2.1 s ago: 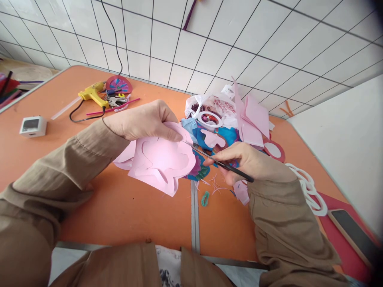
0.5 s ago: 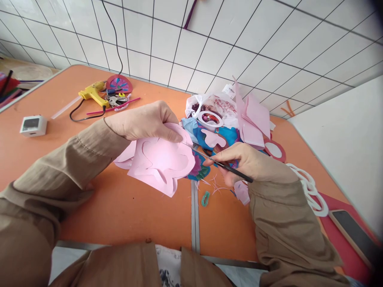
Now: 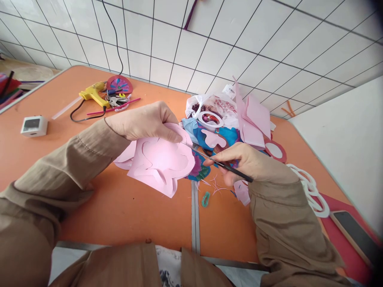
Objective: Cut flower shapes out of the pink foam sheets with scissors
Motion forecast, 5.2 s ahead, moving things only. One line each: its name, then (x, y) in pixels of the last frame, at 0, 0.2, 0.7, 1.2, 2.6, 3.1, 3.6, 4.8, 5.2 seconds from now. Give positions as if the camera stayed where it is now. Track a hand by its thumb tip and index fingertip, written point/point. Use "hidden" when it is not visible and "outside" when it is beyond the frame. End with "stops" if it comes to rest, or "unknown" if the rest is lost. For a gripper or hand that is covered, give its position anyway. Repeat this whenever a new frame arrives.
pink foam sheet with flower cutout: (160, 160) (162, 160) (162, 159) (161, 160) (162, 159) (163, 159) (164, 159) (168, 160) (171, 161)
left hand: (183, 142)/(174, 145) (184, 140)/(173, 143) (183, 139)/(175, 144) (183, 140)/(175, 144) (182, 141)/(176, 144) (183, 140)/(176, 143) (184, 140)/(177, 142) (186, 140)/(181, 141) (189, 140)/(183, 145)
right hand: (218, 184)/(202, 164) (220, 183)/(201, 163) (217, 182)/(201, 163) (216, 181)/(200, 164) (214, 185)/(204, 170) (218, 186)/(205, 171) (215, 185)/(205, 170) (217, 186)/(201, 167) (213, 184)/(208, 170)

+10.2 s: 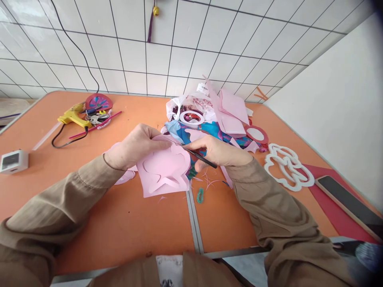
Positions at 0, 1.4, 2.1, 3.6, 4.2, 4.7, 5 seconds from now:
left hand: (171, 146)/(167, 152) (175, 142)/(173, 146) (175, 144)/(173, 147) (176, 143)/(176, 144) stops

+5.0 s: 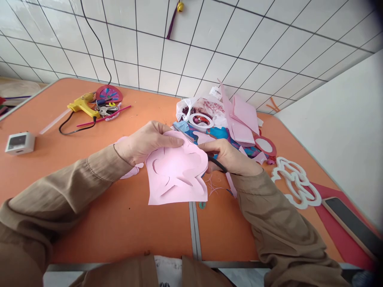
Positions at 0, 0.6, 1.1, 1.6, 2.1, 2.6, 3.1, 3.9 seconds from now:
left hand: (187, 143)/(187, 146) (188, 145)/(190, 146) (187, 146)/(189, 149) (187, 146)/(188, 149) (186, 147)/(187, 149) (186, 147)/(188, 149) (186, 147)/(189, 150) (184, 151)/(186, 154)

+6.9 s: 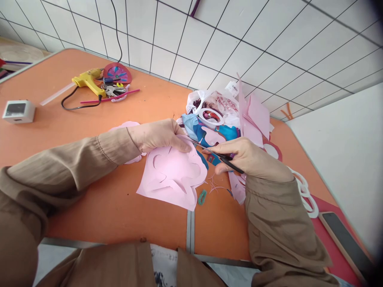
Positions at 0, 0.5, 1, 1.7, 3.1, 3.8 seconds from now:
pink foam sheet with flower cutout: (172, 171) (172, 173) (172, 173) (169, 172) (167, 157) (156, 154)
black-handled scissors: hidden hidden (215, 155) (222, 158) (238, 154) (215, 157)
left hand: (192, 151)/(192, 153) (192, 154)/(189, 155) (193, 154)/(191, 155) (195, 154)/(189, 155) (189, 138)/(184, 141) (180, 136)/(172, 140)

